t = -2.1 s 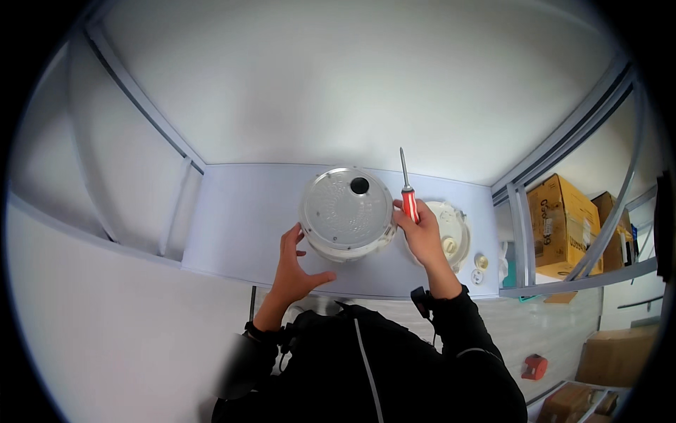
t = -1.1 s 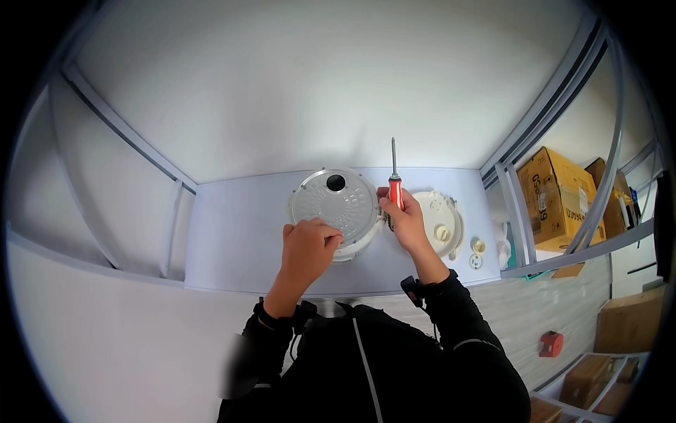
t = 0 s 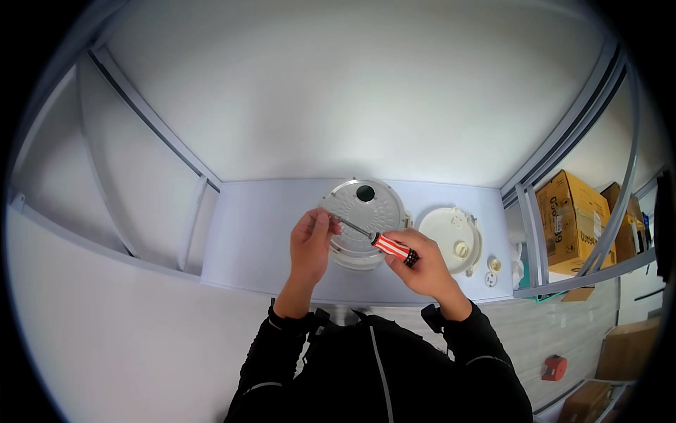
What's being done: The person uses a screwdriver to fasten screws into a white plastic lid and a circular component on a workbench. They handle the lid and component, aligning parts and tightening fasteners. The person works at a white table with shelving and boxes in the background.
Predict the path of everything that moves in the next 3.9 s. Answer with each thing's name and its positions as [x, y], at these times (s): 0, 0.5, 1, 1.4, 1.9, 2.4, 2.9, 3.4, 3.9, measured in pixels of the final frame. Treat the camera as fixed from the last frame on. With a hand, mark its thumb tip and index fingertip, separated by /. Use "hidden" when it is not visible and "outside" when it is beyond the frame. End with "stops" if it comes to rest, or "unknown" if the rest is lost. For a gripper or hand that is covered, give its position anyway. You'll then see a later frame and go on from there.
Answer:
red and white flag-pattern screwdriver: [382, 243] [371, 251] [370, 256] [404, 258] [413, 243] [404, 239] [400, 233] [397, 228] [391, 233]
small metal screw: [331, 215] [324, 225] [318, 225] [339, 248] hidden hidden hidden hidden hidden
left hand: [321, 214]/[327, 213] [318, 221]/[325, 220] [312, 225]/[321, 224] [356, 254]/[358, 243] [375, 268]/[381, 250] [374, 267]/[380, 251] [375, 259]/[378, 250] stops
right hand: [389, 257]/[387, 235] [380, 268]/[379, 245] [386, 277]/[409, 256] [422, 263]/[469, 242] [409, 245]/[448, 213] [391, 237]/[424, 200] [398, 231]/[413, 193] [387, 232]/[407, 195] [385, 233]/[401, 199]

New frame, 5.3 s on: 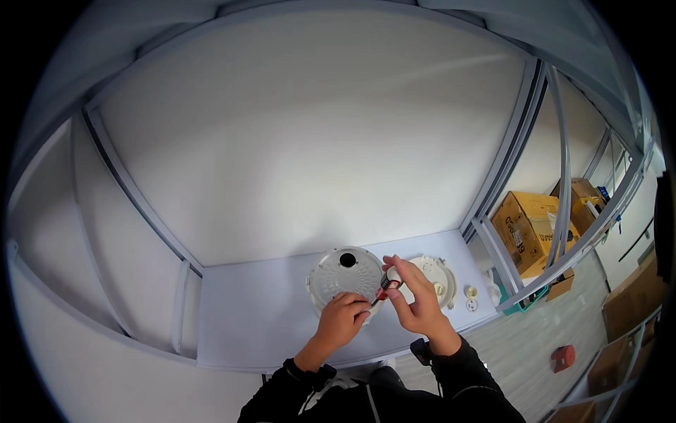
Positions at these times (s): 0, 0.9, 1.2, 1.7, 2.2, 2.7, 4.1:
left hand: [368, 314]/[369, 306] [367, 311]/[366, 294] [338, 299]/[334, 286] [335, 294]/[332, 290] [345, 295]/[343, 291] [344, 295]/[346, 290] [348, 305]/[348, 298]
right hand: [386, 294]/[391, 260] [379, 289]/[400, 247] [389, 285]/[417, 247] [394, 287]/[428, 251] [399, 291]/[442, 255] [392, 292]/[432, 257] [399, 282]/[424, 244]

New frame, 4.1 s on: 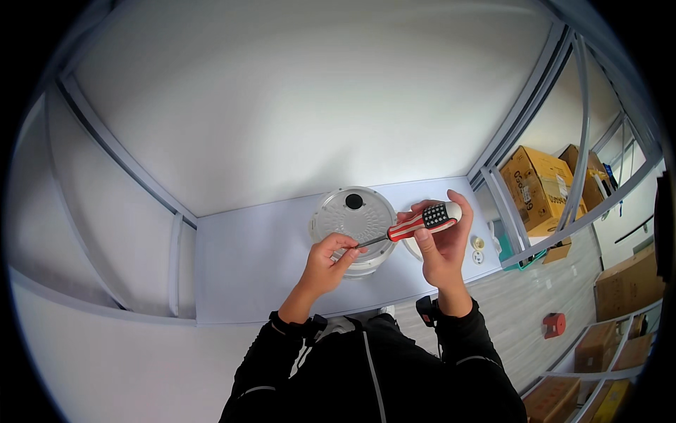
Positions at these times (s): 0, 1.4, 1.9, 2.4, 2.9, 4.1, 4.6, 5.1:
red and white flag-pattern screwdriver: [405, 229] [411, 239] [404, 240] [397, 241] [391, 237] [390, 241] [391, 248] [386, 248]
left hand: [355, 252]/[355, 245] [377, 263]/[365, 257] [371, 266]/[362, 259] [368, 265]/[363, 258] stops
right hand: [418, 230]/[446, 189] [409, 244]/[432, 203] [401, 242]/[422, 202] [388, 248]/[406, 208] [390, 241]/[402, 204] [384, 252]/[397, 214] [381, 254]/[392, 219] [379, 252]/[395, 211]

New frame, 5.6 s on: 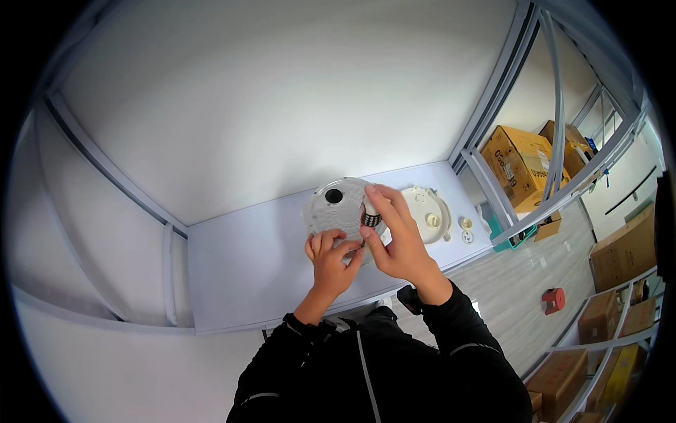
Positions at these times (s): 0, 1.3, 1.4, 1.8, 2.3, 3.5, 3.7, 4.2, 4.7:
red and white flag-pattern screwdriver: [370, 220] [440, 202] [446, 199] [450, 200] [440, 198] [460, 190] [455, 189] [434, 188] [420, 190]
white rice cooker with round metal inner lid: [348, 219] [359, 218] [361, 220] [368, 219] stops
small metal screw: hidden hidden hidden hidden hidden [392, 220] [391, 220] [378, 219] [383, 218]
left hand: [361, 251]/[358, 248] [367, 255]/[359, 252] [378, 255]/[371, 253] [366, 246]/[355, 240] [352, 250]/[348, 249] [386, 223]/[390, 215] [387, 223]/[388, 214] [376, 224]/[375, 215] [376, 233]/[362, 212]
right hand: [361, 228]/[367, 187] [432, 207]/[457, 170] [438, 204]/[463, 168] [448, 201]/[465, 166] [439, 197]/[453, 156] [468, 195]/[493, 162] [458, 192]/[487, 159] [443, 184]/[457, 156] [428, 183]/[440, 155]

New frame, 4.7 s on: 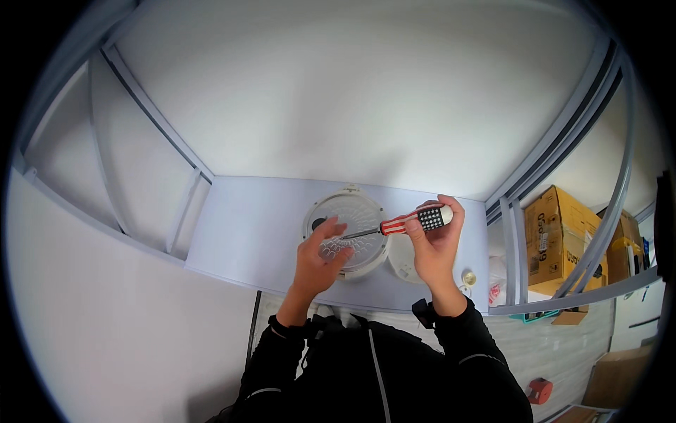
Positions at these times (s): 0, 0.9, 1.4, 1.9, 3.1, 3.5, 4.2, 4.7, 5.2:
red and white flag-pattern screwdriver: [396, 225] [409, 230] [390, 249] [370, 255] [360, 250] [358, 248] [355, 253] [357, 249] [366, 252]
small metal screw: [341, 238] [358, 241] hidden hidden hidden hidden hidden hidden hidden
left hand: [346, 249]/[339, 223] [346, 273]/[332, 263] [360, 268]/[354, 261] stops
right hand: [408, 221]/[438, 195] [418, 227]/[452, 197] [386, 253]/[411, 210] [367, 262]/[376, 216] [355, 257]/[357, 215] [356, 255]/[355, 216] [356, 258]/[350, 220] [357, 256]/[349, 221] [367, 259]/[361, 229]

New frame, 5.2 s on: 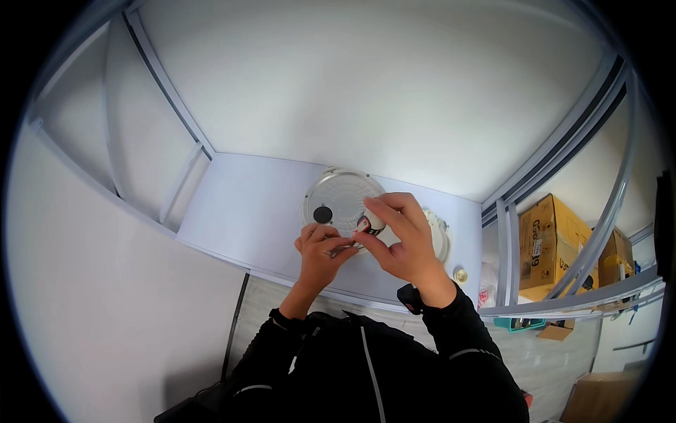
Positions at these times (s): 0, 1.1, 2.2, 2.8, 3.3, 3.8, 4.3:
red and white flag-pattern screwdriver: [365, 225] [362, 224] [368, 224] [400, 217] [416, 211] stops
small metal screw: hidden hidden hidden hidden [358, 222] [361, 229] [363, 237]
left hand: [354, 251]/[349, 244] [356, 251]/[351, 243] [355, 250]/[349, 243] [330, 224]/[328, 219] [350, 228]/[351, 222] [357, 236]/[358, 228] [359, 241]/[358, 230]
right hand: [364, 234]/[362, 200] [362, 230]/[364, 188] [360, 229]/[374, 181] [394, 220]/[431, 178] [424, 215]/[475, 181] [425, 218]/[473, 180] [421, 209]/[465, 169]

